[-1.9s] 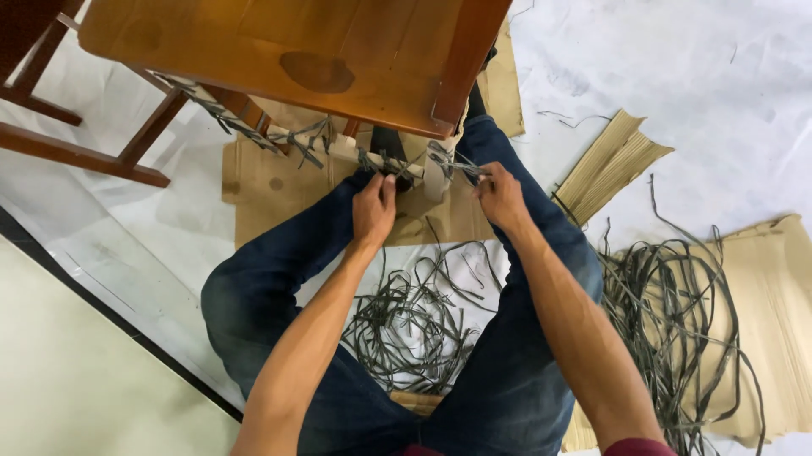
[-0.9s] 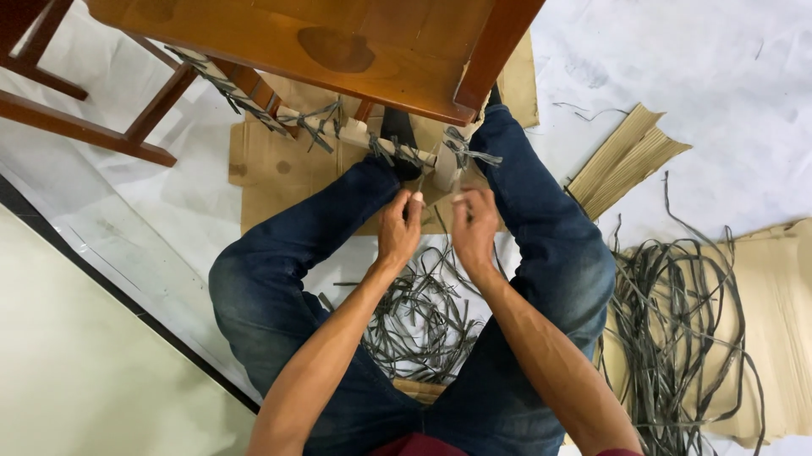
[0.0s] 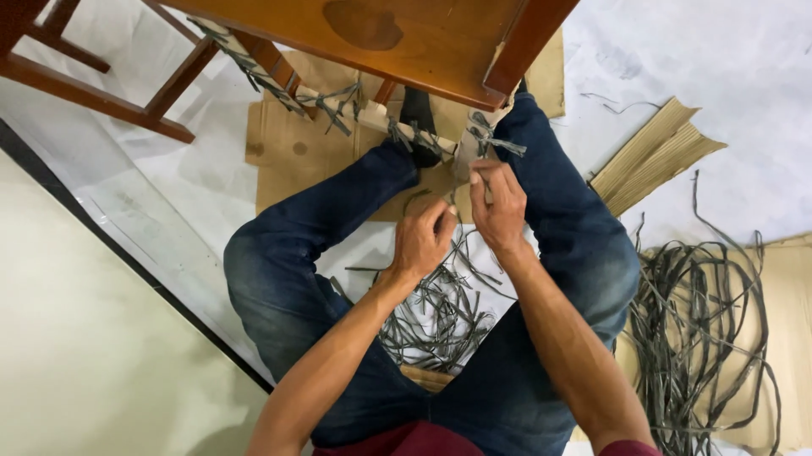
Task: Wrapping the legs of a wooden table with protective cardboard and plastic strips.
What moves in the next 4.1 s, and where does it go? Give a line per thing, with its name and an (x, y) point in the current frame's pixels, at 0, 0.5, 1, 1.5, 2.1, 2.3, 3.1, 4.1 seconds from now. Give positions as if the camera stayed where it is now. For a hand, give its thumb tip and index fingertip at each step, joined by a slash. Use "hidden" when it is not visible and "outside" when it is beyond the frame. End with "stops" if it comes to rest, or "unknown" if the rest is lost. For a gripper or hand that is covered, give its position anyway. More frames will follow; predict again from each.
dark grey plastic strip: (462, 187) (469, 192) (474, 178) (469, 179) (485, 158) (482, 159) (477, 158) (475, 174)
left hand: (452, 208)/(445, 216) (467, 218)/(456, 226) (459, 159)/(464, 157) (460, 171)/(460, 182) (429, 139)/(432, 145) (426, 141)/(430, 145) (429, 135)/(434, 141) (468, 159)/(470, 162)
right hand: (477, 175)/(478, 177) (468, 179)/(464, 167) (471, 185)/(463, 170) (469, 183)/(473, 180) (519, 169)/(521, 176) (512, 176)/(523, 191) (501, 159)/(494, 173) (466, 180)/(463, 184)

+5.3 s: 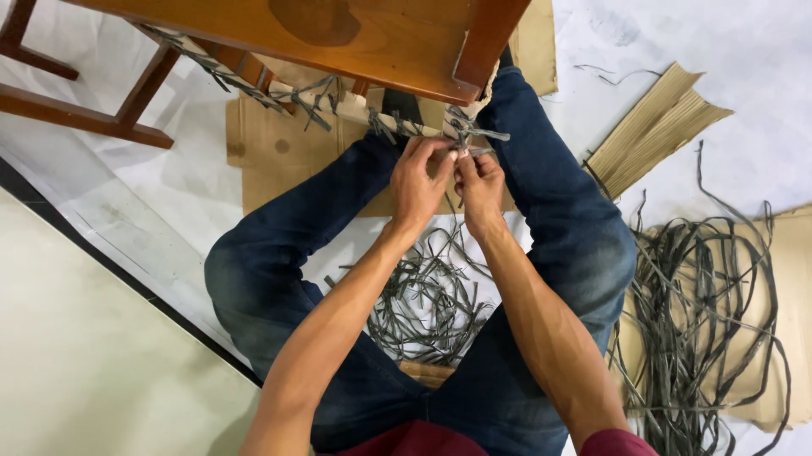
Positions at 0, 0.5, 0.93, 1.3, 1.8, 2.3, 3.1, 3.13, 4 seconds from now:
dark grey plastic strip: (461, 152) (451, 145) (463, 92) stops
left hand: (449, 153)/(444, 147) (428, 144)/(426, 142) (421, 228)/(415, 220) (429, 227)/(422, 217) (422, 198)/(423, 194) (448, 227)/(449, 221) (436, 210)/(440, 212) stops
right hand: (461, 152)/(455, 155) (489, 155)/(479, 154) (488, 194)/(489, 198) (464, 224)/(476, 214) (453, 223)/(459, 213) (454, 212)/(449, 213) (436, 223)/(433, 224) stops

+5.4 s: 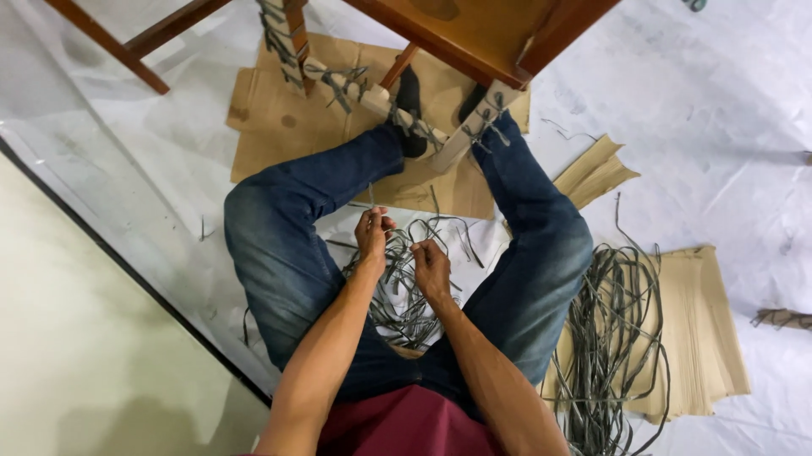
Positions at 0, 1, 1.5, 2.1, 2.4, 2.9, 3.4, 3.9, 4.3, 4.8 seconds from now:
dark grey plastic strip: (398, 234) (405, 239) (393, 243) (397, 238) (412, 244) (415, 245) (409, 241) (422, 230) (501, 209) (468, 180)
left hand: (376, 209)/(386, 212) (400, 217)/(407, 223) (383, 207)/(388, 213) (367, 197)/(373, 203) (392, 224)/(396, 228) (416, 241)/(416, 244) (389, 223)/(395, 227) (376, 225)/(384, 233) (367, 238)/(374, 242) (408, 154)/(416, 152)
right hand: (414, 244)/(414, 250) (404, 250)/(401, 247) (397, 253)/(397, 258) (427, 249)/(424, 252) (438, 252)/(433, 253) (417, 255)/(413, 259) (421, 252)/(418, 256) (449, 222)/(439, 230) (507, 196)/(499, 202) (483, 179)/(478, 177)

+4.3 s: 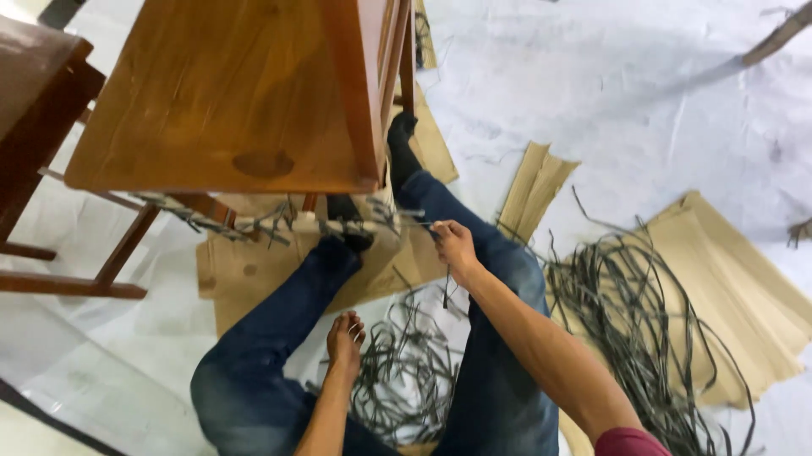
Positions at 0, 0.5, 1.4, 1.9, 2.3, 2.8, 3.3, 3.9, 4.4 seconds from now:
dark grey plastic strip: (438, 234) (402, 222) (398, 231) (396, 245) (391, 240) (385, 260) (379, 276) (383, 280) (385, 281)
left hand: (344, 313)/(352, 313) (341, 226)/(348, 221) (375, 212)/(379, 203) (367, 223)/(369, 219) (375, 245)/(373, 247) (371, 257)/(368, 261) (369, 286)/(368, 287) (378, 293)/(378, 293) (384, 297)/(385, 294)
right hand: (436, 222)/(433, 229) (411, 215)/(408, 215) (395, 222)/(395, 220) (402, 230)/(402, 225) (409, 236)/(410, 244) (400, 265)/(401, 263) (385, 277)/(389, 274) (391, 269)/(387, 260) (390, 269)/(381, 262)

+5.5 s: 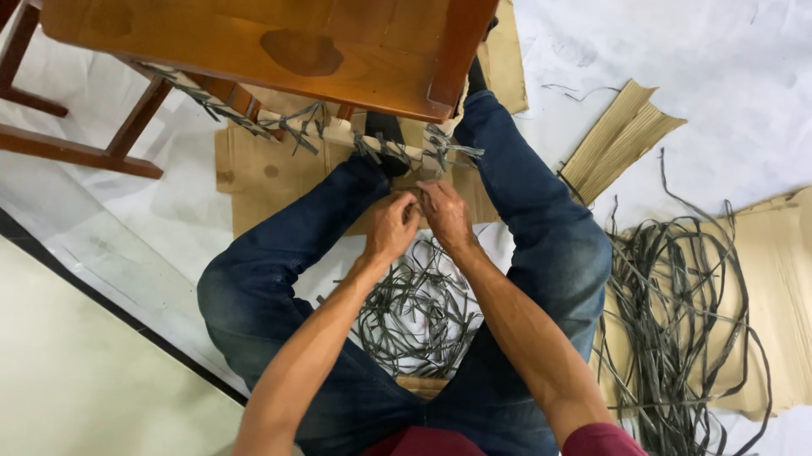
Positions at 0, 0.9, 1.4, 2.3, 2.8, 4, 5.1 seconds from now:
dark grey plastic strip: (419, 198) (430, 185) (430, 188) (429, 181) (429, 181) (417, 184) (420, 194)
left hand: (417, 207)/(415, 203) (425, 179)/(420, 175) (429, 178)/(424, 179) (393, 167)/(395, 178) (392, 170)/(395, 180) (381, 169)/(385, 170) (414, 184)/(417, 186)
right hand: (425, 196)/(419, 182) (428, 193)/(433, 188) (429, 192)/(435, 186) (457, 186)/(459, 192) (463, 190)/(472, 185) (440, 186)/(446, 179) (420, 196)/(419, 207)

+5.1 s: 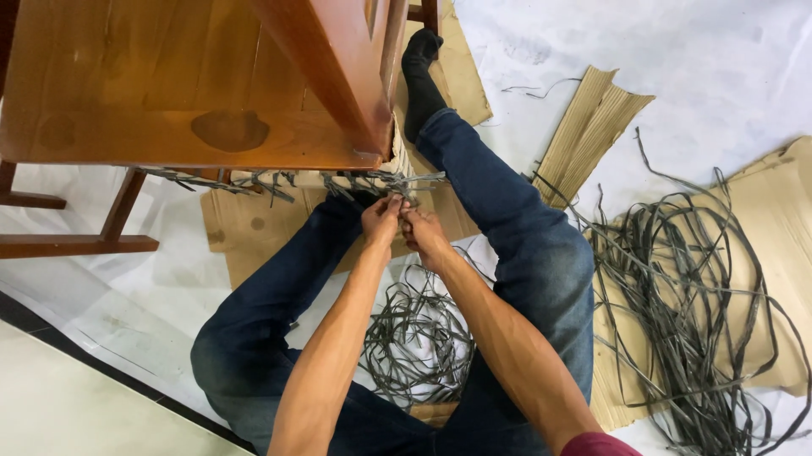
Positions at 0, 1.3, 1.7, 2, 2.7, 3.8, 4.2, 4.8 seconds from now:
dark grey plastic strip: (406, 206) (409, 206) (409, 206) (408, 207) (410, 208) (411, 203) (412, 153) hidden
left hand: (399, 198)/(403, 199) (401, 203)/(400, 204) (403, 203)/(399, 205) (402, 204)/(398, 206) (403, 204)/(397, 198) (397, 201)/(391, 197) (411, 273)/(400, 254) (429, 271)/(420, 261)
right hand: (405, 209)/(406, 221) (414, 200)/(409, 201) (412, 197)/(408, 201) (412, 200)/(411, 201) (412, 198)/(409, 202) (428, 200)/(424, 201) (417, 220)/(423, 213) (417, 244)/(422, 236)

